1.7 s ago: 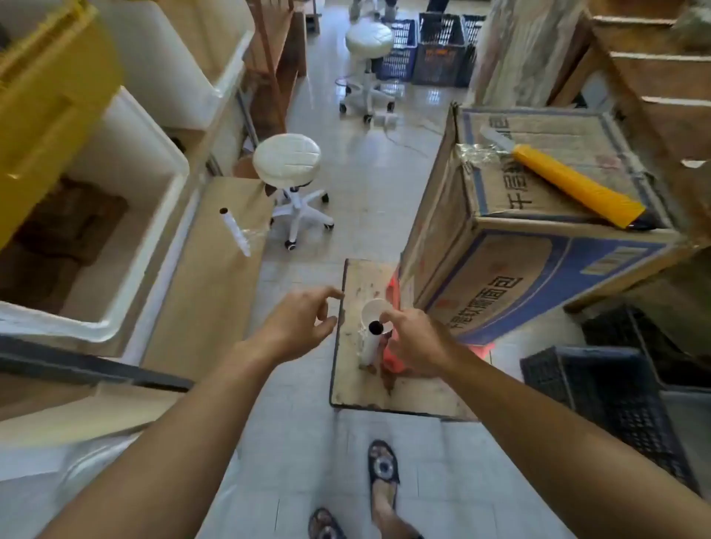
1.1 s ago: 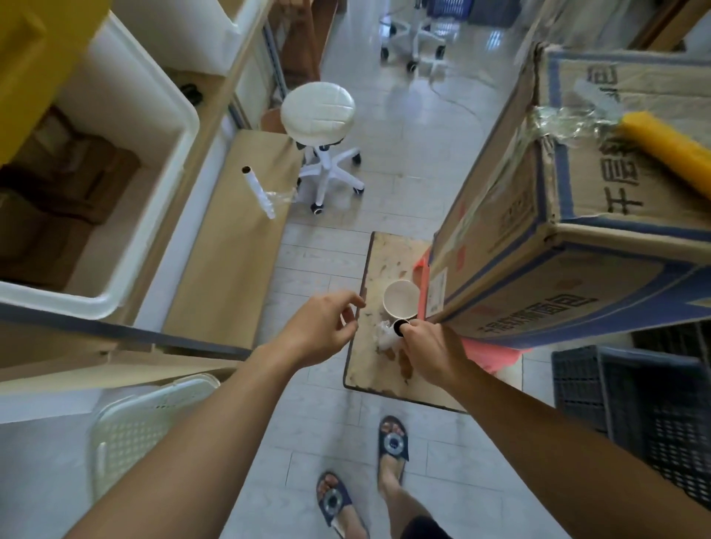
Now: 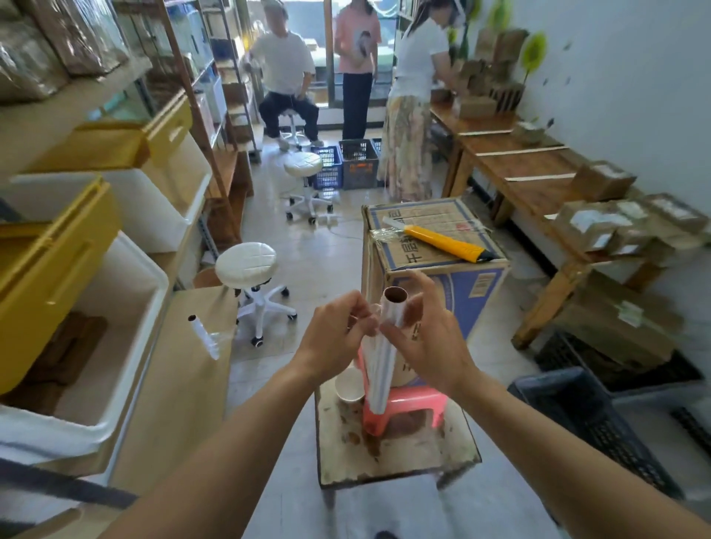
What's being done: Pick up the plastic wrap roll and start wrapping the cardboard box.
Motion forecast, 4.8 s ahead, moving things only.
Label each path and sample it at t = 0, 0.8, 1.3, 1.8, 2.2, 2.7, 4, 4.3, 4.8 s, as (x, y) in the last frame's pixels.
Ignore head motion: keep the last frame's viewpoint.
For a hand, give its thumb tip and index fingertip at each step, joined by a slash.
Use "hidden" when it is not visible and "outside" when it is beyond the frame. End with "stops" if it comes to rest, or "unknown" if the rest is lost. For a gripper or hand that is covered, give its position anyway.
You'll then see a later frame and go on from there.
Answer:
plastic wrap roll: (384, 353) (413, 332) (395, 322) (382, 330) (382, 327) (397, 333) (406, 331) (422, 336) (390, 345)
left hand: (373, 318)/(370, 320) (366, 281)/(371, 286) (355, 275)/(356, 279) (350, 278)/(352, 282) (352, 275)/(354, 280) (378, 355)/(359, 348) (379, 337)/(381, 345) (376, 374)/(372, 365) (382, 325)/(391, 324)
right hand: (378, 322)/(400, 281) (402, 312)/(412, 288) (391, 304)/(406, 295) (384, 317)/(392, 304) (388, 318)/(395, 304) (387, 297)/(404, 286) (400, 283)/(448, 289) (416, 285)/(465, 287) (386, 301)/(425, 293)

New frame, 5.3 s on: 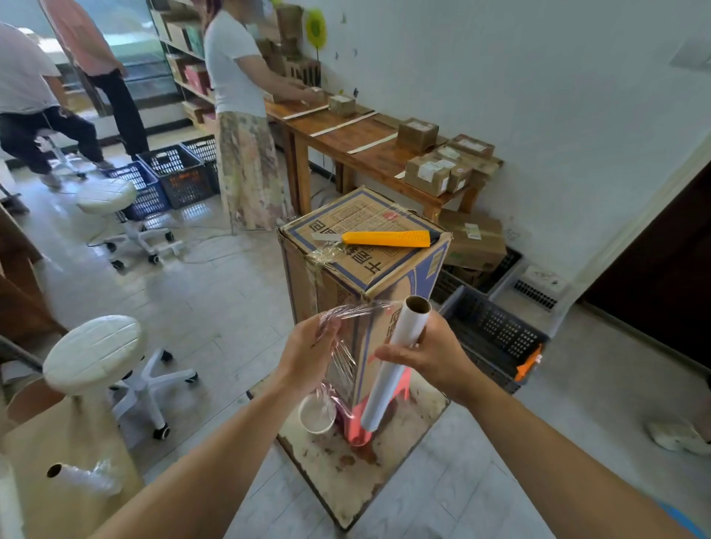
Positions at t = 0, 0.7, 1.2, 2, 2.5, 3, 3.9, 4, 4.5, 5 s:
plastic wrap roll: (392, 366) (381, 338) (379, 337) (387, 336) (389, 331) (396, 328) (399, 331) (398, 335) (406, 340) (405, 335)
left hand: (335, 319)/(342, 338) (304, 300)/(310, 301) (297, 278)/(303, 278) (339, 234)/(309, 249) (310, 284)/(299, 259) (294, 274)/(299, 269) (303, 253)/(304, 250) (296, 255)/(299, 251) (273, 274)/(277, 273) (282, 247)/(290, 254)
right hand: (378, 349)/(394, 330) (363, 331)/(376, 311) (365, 321)/(388, 290) (388, 321)/(395, 294) (382, 311)/(391, 291) (388, 314)/(395, 295) (382, 320)/(395, 303) (378, 323)/(390, 310) (389, 341)/(385, 326) (398, 308)/(409, 297)

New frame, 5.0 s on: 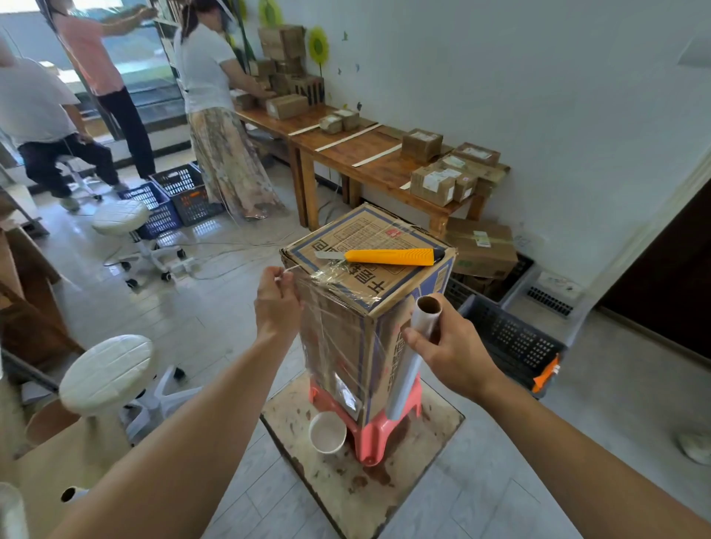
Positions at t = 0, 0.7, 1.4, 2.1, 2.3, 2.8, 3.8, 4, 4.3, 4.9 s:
plastic wrap roll: (411, 358) (405, 345) (406, 338) (415, 333) (413, 331) (416, 339) (421, 342) (422, 333) (425, 333) (431, 333)
left hand: (284, 270)/(293, 276) (291, 267)/(288, 275) (341, 261)/(296, 266) (338, 268)/(296, 262) (335, 264)/(294, 266) stops
right hand: (402, 331)/(413, 319) (393, 329)/(399, 314) (398, 314)/(417, 302) (400, 324)/(422, 303) (397, 328)/(417, 309) (418, 338)/(412, 321) (429, 363)/(418, 347) (431, 352)/(416, 335) (428, 354)/(419, 335) (437, 347)/(426, 336)

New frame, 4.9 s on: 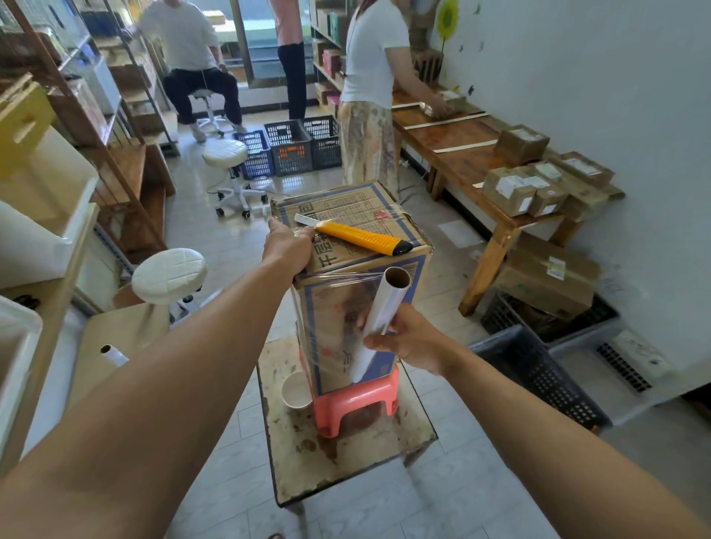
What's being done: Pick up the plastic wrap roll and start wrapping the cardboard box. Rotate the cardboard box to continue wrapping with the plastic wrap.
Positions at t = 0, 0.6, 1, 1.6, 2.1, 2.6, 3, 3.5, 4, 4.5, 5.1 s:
plastic wrap roll: (377, 326) (399, 315) (402, 306) (395, 297) (429, 297) (453, 301) (467, 286) (483, 290) (417, 294) (374, 294) (336, 316)
left hand: (309, 224)/(279, 221) (352, 245)/(346, 235) (339, 249)/(336, 274) (392, 356)/(391, 360) (394, 357)/(365, 332) (397, 348)/(389, 342) (414, 396)/(395, 389) (401, 351)/(381, 366) (269, 276)/(272, 303) (263, 320)/(260, 323) (252, 244)/(263, 248)
right hand: (364, 339)/(358, 324) (373, 301)/(376, 284) (385, 254)/(377, 242) (363, 259)/(388, 236) (405, 229)/(437, 223) (449, 223)/(466, 225) (444, 221)/(486, 215) (484, 221)/(478, 225) (393, 269)/(402, 240) (352, 275)/(361, 253) (310, 302)/(318, 295)

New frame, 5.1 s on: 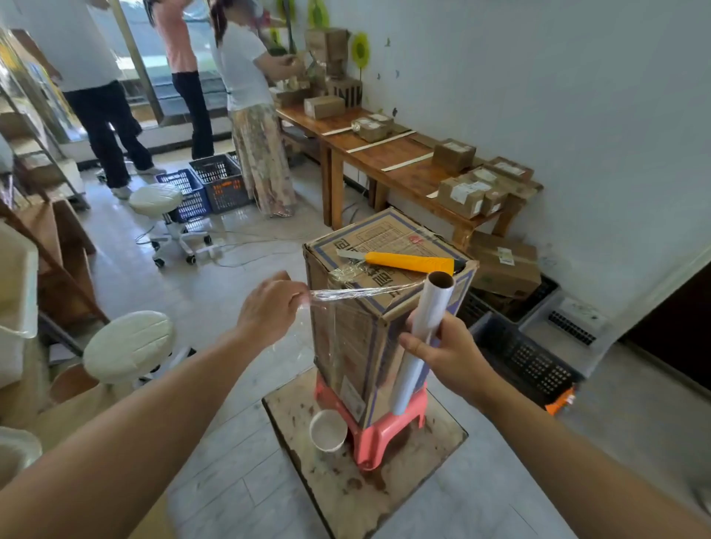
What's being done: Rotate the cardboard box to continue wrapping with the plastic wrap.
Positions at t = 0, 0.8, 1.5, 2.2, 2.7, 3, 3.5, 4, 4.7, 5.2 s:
plastic wrap roll: (419, 343) (430, 348) (457, 331) (477, 310) (485, 300) (475, 286) (464, 276) (458, 265) (440, 254) (420, 248)
left hand: (301, 292)/(309, 294) (341, 260)/(332, 274) (350, 253)/(341, 271) (352, 255)/(342, 270) (353, 258)/(344, 271) (357, 246)/(335, 276) (358, 250)/(345, 274) (355, 251)/(337, 271) (337, 262)/(329, 275) (336, 264)/(314, 272)
right hand: (401, 336)/(406, 328) (412, 332)/(419, 321) (450, 322)/(450, 300) (478, 304)/(471, 281) (479, 277)/(474, 273) (482, 263)/(477, 241) (461, 254)/(452, 235) (450, 245)/(437, 231) (446, 232)/(432, 207) (428, 229)/(413, 208)

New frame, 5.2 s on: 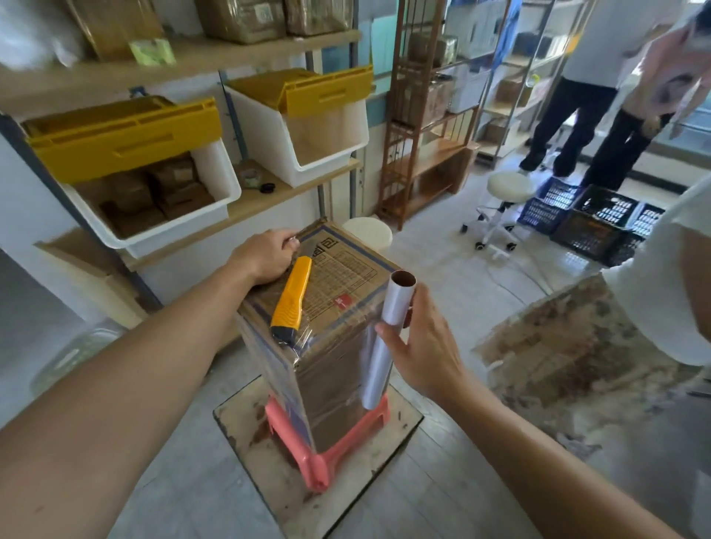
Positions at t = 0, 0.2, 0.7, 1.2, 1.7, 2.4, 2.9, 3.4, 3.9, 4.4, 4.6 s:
plastic wrap roll: (386, 341) (387, 337) (400, 332) (414, 312) (403, 287) (381, 260) (367, 252) (358, 252) (342, 245) (334, 238) (328, 241)
left hand: (296, 238)/(297, 233) (296, 238)/(296, 233) (296, 237)/(295, 232) (296, 237)/(295, 232) (294, 239)/(297, 236) (295, 238)/(303, 235) (294, 238)/(302, 237) (296, 240)/(304, 241) (309, 218)/(308, 238) (306, 200)/(294, 214) (307, 199)/(291, 211)
right hand: (376, 320)/(394, 286) (390, 318)/(402, 311) (399, 325)/(409, 315) (405, 311)/(413, 291) (410, 292)/(393, 273) (388, 271)/(374, 252) (368, 262)/(361, 243) (357, 261)/(341, 241) (336, 236)/(330, 241) (335, 239)/(318, 241) (325, 243)/(313, 242)

